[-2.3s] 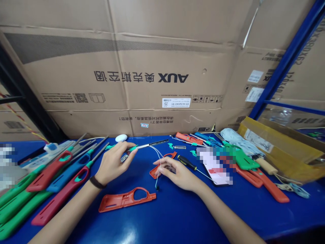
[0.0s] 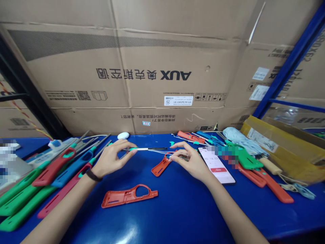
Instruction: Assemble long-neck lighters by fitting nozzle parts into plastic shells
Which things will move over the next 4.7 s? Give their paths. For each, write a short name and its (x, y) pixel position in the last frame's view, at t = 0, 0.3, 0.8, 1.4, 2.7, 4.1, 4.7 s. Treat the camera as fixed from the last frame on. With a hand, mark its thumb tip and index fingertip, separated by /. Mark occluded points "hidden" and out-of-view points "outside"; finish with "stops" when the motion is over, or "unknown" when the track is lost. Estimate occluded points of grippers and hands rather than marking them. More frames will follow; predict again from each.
metal lighter nozzle with green collar and wires: (142, 149) (143, 154) (144, 155) (145, 156) (149, 157) (154, 157) (157, 157)
left hand: (137, 152)/(137, 151) (137, 155)/(138, 153) (138, 156)/(139, 155) (139, 157)/(140, 155) (145, 160)/(146, 157) (148, 160)/(152, 155) (148, 160)/(153, 155)
right hand: (171, 157)/(171, 149) (172, 154)/(173, 146) (171, 156)/(170, 156) (170, 157)/(168, 159) (169, 157)/(168, 160) (169, 154)/(166, 157) (167, 157)/(166, 163)

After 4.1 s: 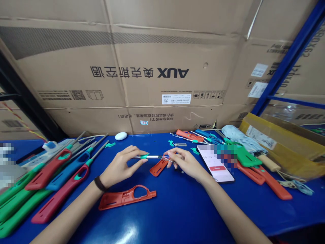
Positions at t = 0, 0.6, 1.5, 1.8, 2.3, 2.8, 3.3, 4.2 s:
left hand: (146, 161)/(149, 156) (145, 160)/(151, 155) (146, 162)/(153, 155) (146, 162)/(154, 157) (147, 162)/(154, 154) (148, 163)/(156, 156) (148, 161)/(154, 153) (146, 164)/(151, 160)
right hand: (167, 153)/(164, 157) (165, 156)/(164, 163) (166, 158)/(164, 160) (165, 161)/(164, 162) (166, 160)/(163, 159) (166, 160)/(165, 161) (166, 154)/(163, 155) (163, 164)/(163, 162)

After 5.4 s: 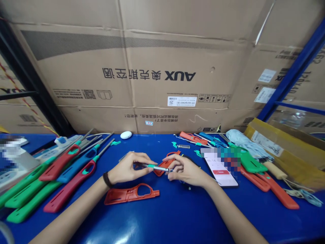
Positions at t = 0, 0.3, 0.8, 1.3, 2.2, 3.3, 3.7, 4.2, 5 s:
metal lighter nozzle with green collar and wires: (159, 169) (168, 177) (170, 185) (171, 174) (176, 162) (191, 191) (184, 184) (179, 182) (179, 178)
red plastic lighter shell half: (132, 194) (132, 194) (132, 194) (134, 194) (160, 193) (161, 177) (155, 177) (158, 175) (158, 174)
left hand: (153, 169)/(158, 166) (157, 177)/(166, 174) (154, 165)/(158, 158) (121, 200)/(123, 192) (156, 190)/(158, 185) (157, 179)/(164, 177) (154, 174)/(159, 172) stops
right hand: (166, 175)/(164, 163) (164, 168)/(158, 178) (163, 179)/(157, 183) (165, 161)/(162, 167) (178, 151)/(179, 153) (184, 186)/(183, 182) (165, 181)/(165, 180) (167, 181)/(166, 180) (170, 179)/(171, 179)

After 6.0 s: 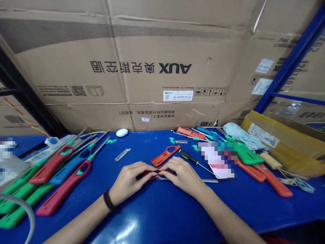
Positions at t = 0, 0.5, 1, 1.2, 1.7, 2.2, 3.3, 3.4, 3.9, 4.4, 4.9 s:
metal lighter nozzle with green collar and wires: (203, 180) (210, 182) (210, 182) (209, 183) (210, 183) (211, 183) (177, 176) stops
left hand: (154, 176)/(158, 171) (146, 180)/(154, 163) (148, 182)/(155, 166) (149, 182)/(155, 168) (150, 182)/(158, 170) (150, 182)/(162, 176) (153, 176)/(158, 176) (154, 177)/(158, 177) (154, 177)/(157, 178) (153, 177)/(160, 177) (153, 177)/(157, 178)
right hand: (163, 173)/(161, 173) (166, 171)/(165, 172) (166, 169)/(165, 170) (166, 173)/(164, 174) (166, 172)/(165, 175) (166, 173)/(160, 174) (172, 177)/(169, 177) (172, 177)/(168, 177) (170, 177)/(165, 177) (172, 175)/(167, 176) (173, 177)/(172, 173)

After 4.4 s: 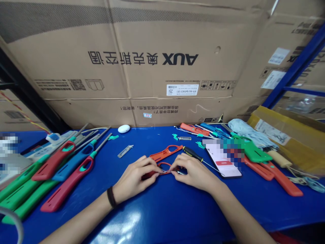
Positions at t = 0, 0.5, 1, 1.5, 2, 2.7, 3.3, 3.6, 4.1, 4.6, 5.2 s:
metal lighter nozzle with green collar and wires: (181, 172) (180, 172) (181, 171) (180, 169) (180, 169) (175, 169) (177, 169) (174, 169) (173, 171) (203, 174) (199, 171)
red plastic lighter shell half: (157, 170) (156, 169) (154, 168) (153, 167) (153, 168) (152, 168) stops
left hand: (157, 174)/(164, 174) (156, 174)/(160, 175) (151, 174)/(157, 173) (150, 173)/(156, 174) (150, 173)/(156, 175) (150, 172)/(155, 173) (150, 173)/(155, 173) (150, 173)/(154, 174) (151, 171)/(154, 172) (145, 175)/(153, 176) (148, 170)/(152, 171)
right hand: (176, 172)/(171, 173) (177, 174)/(176, 171) (177, 173)/(176, 173) (174, 169)/(174, 169) (173, 170)/(172, 172) (175, 173)/(171, 175) (168, 168)/(166, 167) (168, 170)/(165, 170) (166, 171)/(164, 173) (164, 177)/(163, 178) (165, 175)/(164, 177)

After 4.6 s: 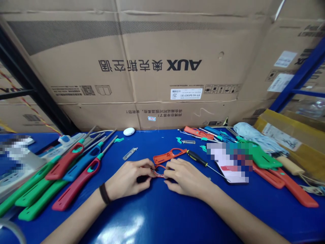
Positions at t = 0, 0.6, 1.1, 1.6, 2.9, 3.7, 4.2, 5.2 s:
metal lighter nozzle with green collar and wires: (208, 178) (204, 175) (204, 174) (203, 173) (203, 174) (191, 172) (190, 175) (190, 175)
clear lighter fuel tank: (130, 154) (130, 154) (130, 154) (130, 154) (130, 154) (139, 164) (140, 168) (139, 167)
left hand: (149, 178)/(157, 179) (153, 172)/(156, 174) (155, 175)/(157, 177) (155, 176)/(157, 176) (120, 141)/(121, 140) (142, 166)/(140, 164) (142, 170)/(145, 165) (141, 170)/(145, 165)
right hand: (168, 180)/(167, 181) (169, 179)/(168, 181) (169, 179)/(168, 181) (169, 179)/(168, 182) (162, 169)/(162, 169) (152, 175)/(155, 171) (153, 170)/(156, 171) (153, 170)/(155, 171)

